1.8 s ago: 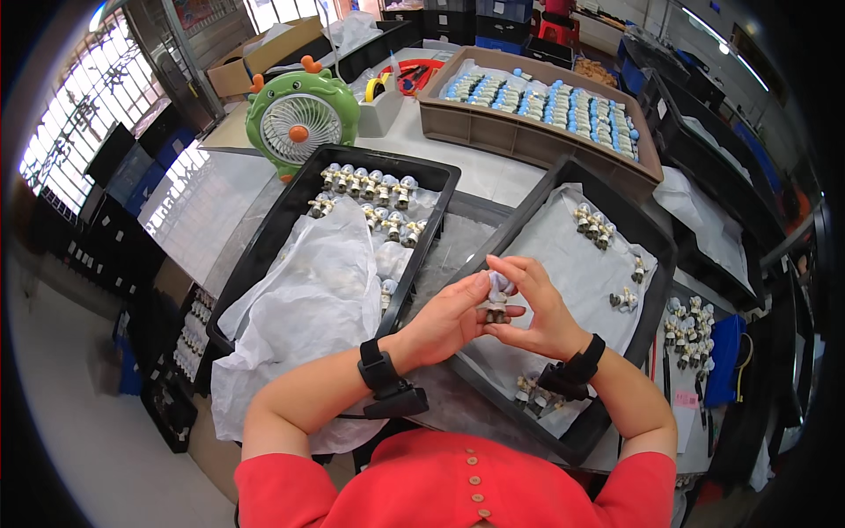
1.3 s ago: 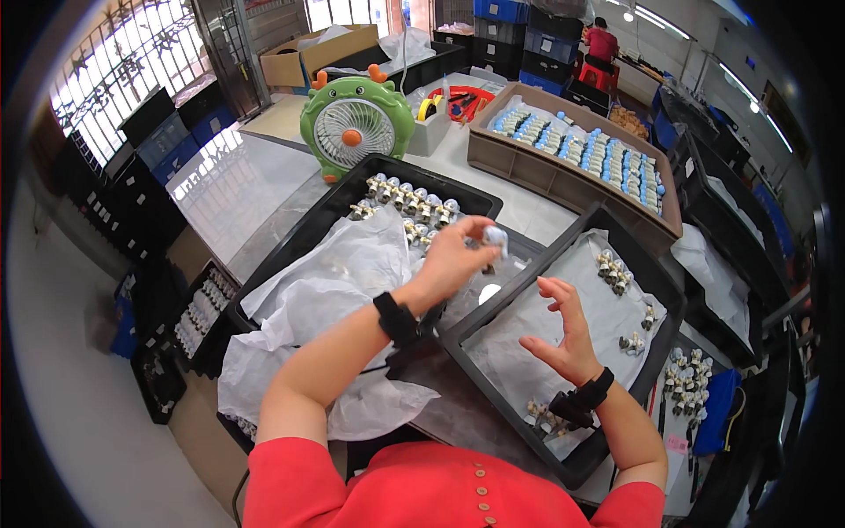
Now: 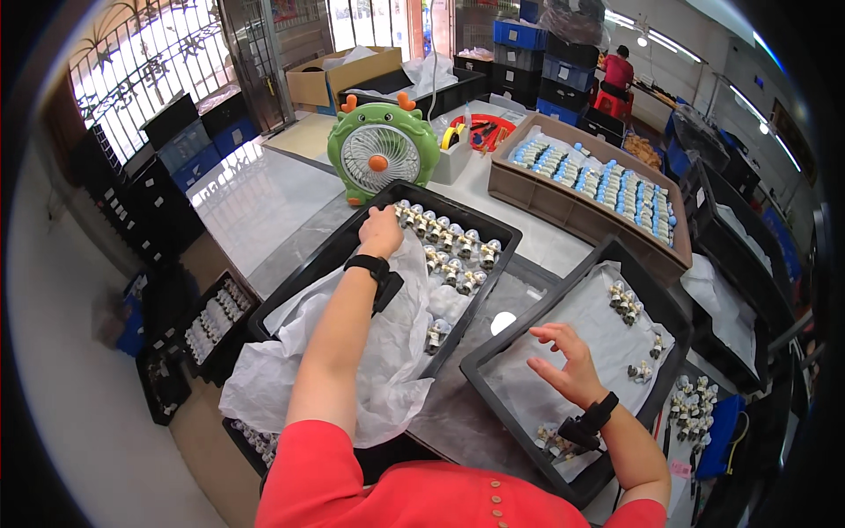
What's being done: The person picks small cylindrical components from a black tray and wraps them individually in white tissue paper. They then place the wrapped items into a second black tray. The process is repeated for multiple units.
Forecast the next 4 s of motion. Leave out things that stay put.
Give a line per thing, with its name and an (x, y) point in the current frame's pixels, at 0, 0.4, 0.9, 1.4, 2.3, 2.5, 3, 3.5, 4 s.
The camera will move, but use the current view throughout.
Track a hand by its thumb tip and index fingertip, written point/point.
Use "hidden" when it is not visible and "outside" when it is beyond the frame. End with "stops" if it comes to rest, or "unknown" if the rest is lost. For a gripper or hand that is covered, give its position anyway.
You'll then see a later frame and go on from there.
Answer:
white tissue paper sheet: (357, 337) (348, 344) (339, 352) (351, 336) (379, 312) (377, 312) (366, 313) (356, 336) (380, 320)
left hand: (396, 228)/(395, 216) (402, 256)/(393, 243) (444, 263)/(446, 257) (372, 243)/(380, 235) (426, 231)/(414, 226) (414, 233)/(417, 222) (387, 210)/(390, 211) (349, 223)/(351, 219) (385, 216)/(383, 212)
right hand: (533, 363)/(536, 334) (508, 364)/(502, 351) (458, 259)/(453, 240) (497, 258)/(493, 261) (501, 259)/(498, 254) (486, 251)/(484, 244) (461, 263)/(461, 260) (462, 273)/(466, 274) (494, 256)/(490, 254)

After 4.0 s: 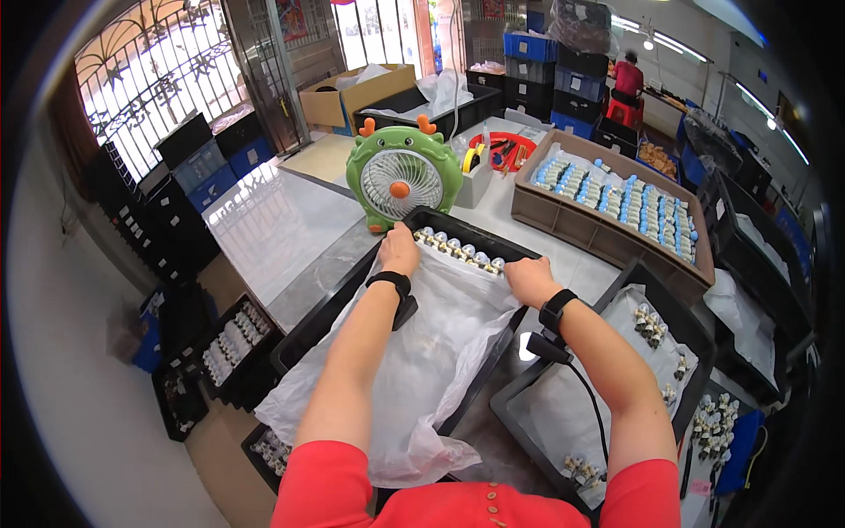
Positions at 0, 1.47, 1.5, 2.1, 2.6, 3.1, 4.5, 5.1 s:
white tissue paper sheet: (407, 356) (410, 359) (411, 360) (428, 348) (431, 349) stops
small blue-haired figurine: (640, 315) (640, 315) (640, 315) (640, 315) (635, 318) (611, 352) (615, 361) (621, 355)
left hand: (407, 242)/(405, 238) (452, 285)/(431, 253) (452, 283)/(432, 252) (461, 286)/(440, 241) unknown
right hand: (519, 282)/(514, 281) (581, 315)/(577, 303) (586, 314)/(582, 303) (657, 304)/(659, 296) (631, 329)/(636, 305) (599, 360)/(599, 332) (597, 387)/(595, 334) (619, 350)/(603, 328)

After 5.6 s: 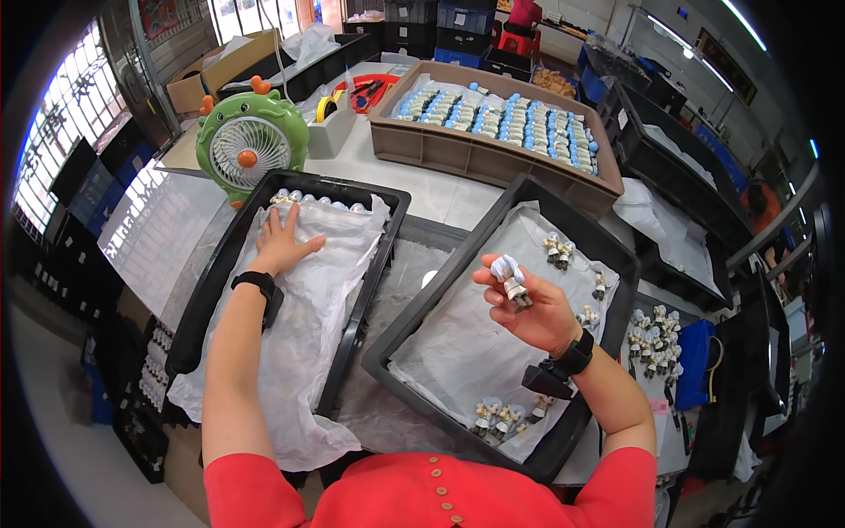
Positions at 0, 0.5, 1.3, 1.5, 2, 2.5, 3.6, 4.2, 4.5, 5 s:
small blue-haired figurine: (511, 281) (508, 288) (498, 295) (498, 296) (495, 291) (484, 298) (490, 305) (500, 295) (503, 288) (494, 286)
right hand: (524, 266)/(486, 258) (520, 267)/(481, 262) (512, 275)/(476, 268) (512, 278)/(477, 268) (510, 285)/(489, 258) (501, 297)/(485, 264) (507, 292)/(484, 267) (516, 278)/(483, 262) (519, 273)/(486, 258) (513, 277)/(487, 259)

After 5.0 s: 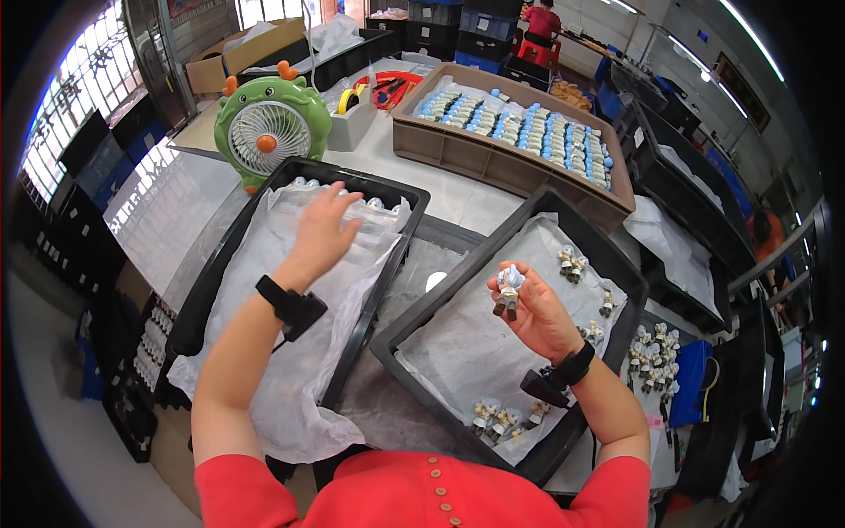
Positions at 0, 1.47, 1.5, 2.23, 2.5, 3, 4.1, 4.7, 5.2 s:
small blue-haired figurine: (508, 290) (453, 327) (452, 325) (438, 318) (436, 319) (451, 333) (451, 318) (552, 311) (756, 409)
left hand: (358, 228)/(358, 196) (451, 320)/(459, 297) (450, 319)/(459, 296) (431, 311)/(454, 292) (425, 315)/(454, 299) (442, 328)/(451, 293) (442, 317)/(445, 291) (454, 347)/(460, 322) (437, 347)/(446, 331)
right hand: (528, 283)/(503, 263) (467, 322)/(463, 295) (468, 320)/(465, 293) (451, 350)/(469, 286) (452, 353)/(466, 286) (443, 363)/(455, 308) (448, 350)/(465, 309) (565, 331)/(575, 313) (753, 419)/(757, 419)

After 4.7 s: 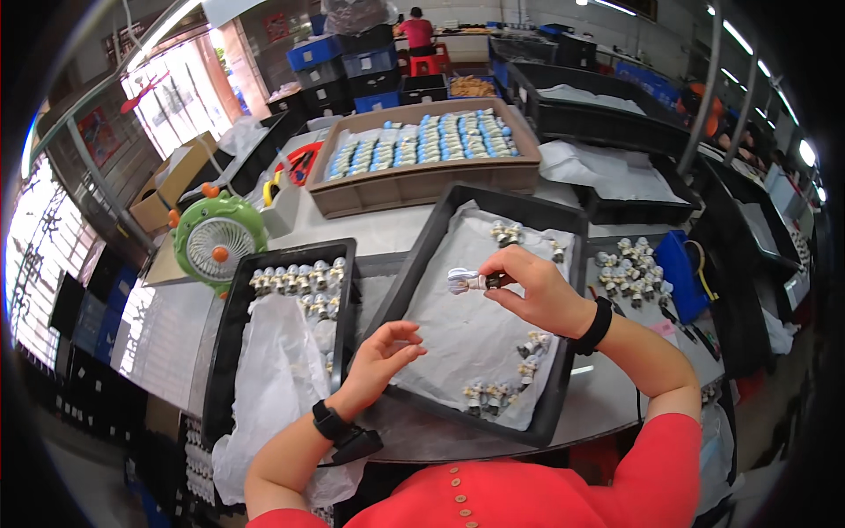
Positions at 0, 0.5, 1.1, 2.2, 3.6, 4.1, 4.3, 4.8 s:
small blue-haired figurine: (473, 281) (757, 257) hidden hidden hidden hidden hidden hidden
small blue-haired figurine: (548, 283) (548, 283) (548, 283) (524, 273) (392, 329) (393, 327) stops
left hand: (416, 349)/(415, 327) (404, 356)/(408, 340) (402, 360)/(403, 344) (449, 370)/(457, 354) (390, 328)/(394, 301) (383, 325)/(395, 301) (381, 324)/(392, 302) (382, 322)/(402, 310)
right hand: (496, 292)/(492, 273) (761, 268)/(765, 265) (754, 292)/(757, 293) (525, 289)/(523, 261) (410, 355)/(398, 280) (410, 357)/(402, 274) stops

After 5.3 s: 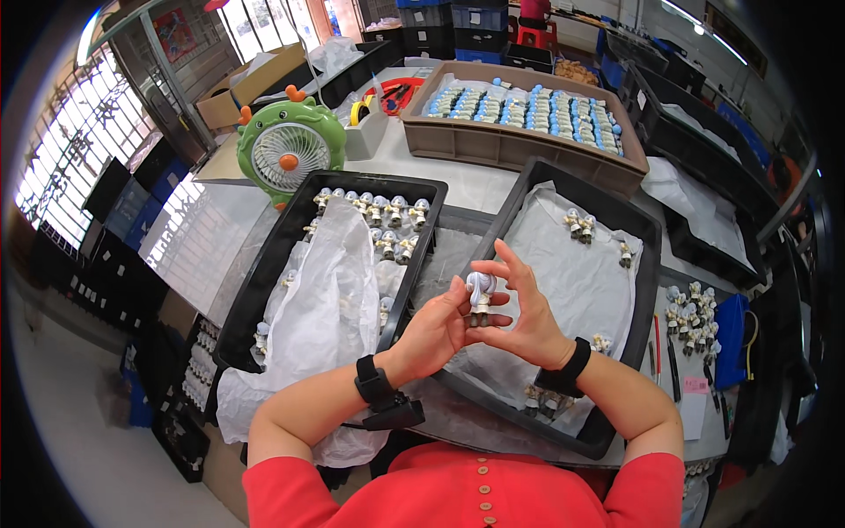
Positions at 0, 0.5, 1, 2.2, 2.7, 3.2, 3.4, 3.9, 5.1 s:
white tissue paper sheet: (317, 330) (317, 330) (317, 330) (317, 330) (317, 330) (326, 341) (328, 337) (333, 348) (357, 335)
small blue-haired figurine: (481, 298) (479, 296) (479, 297) (480, 302) (385, 217) (317, 212) (326, 209) (326, 253) (347, 209)
left hand: (455, 273)/(498, 281) (465, 281)/(491, 278) (466, 284)/(492, 277) (466, 284)/(503, 285) (361, 212)/(393, 207) (300, 199)/(318, 202) (306, 198)/(325, 204) (324, 232)/(335, 239) (362, 218)/(352, 207)
right hand: (476, 334)/(497, 244) (477, 333)/(496, 240) (479, 331)/(494, 247) (479, 337)/(490, 254) (485, 322)/(501, 243) (442, 282)/(434, 260) (380, 237)/(381, 194) (364, 238)/(357, 200) (437, 215)/(430, 208)

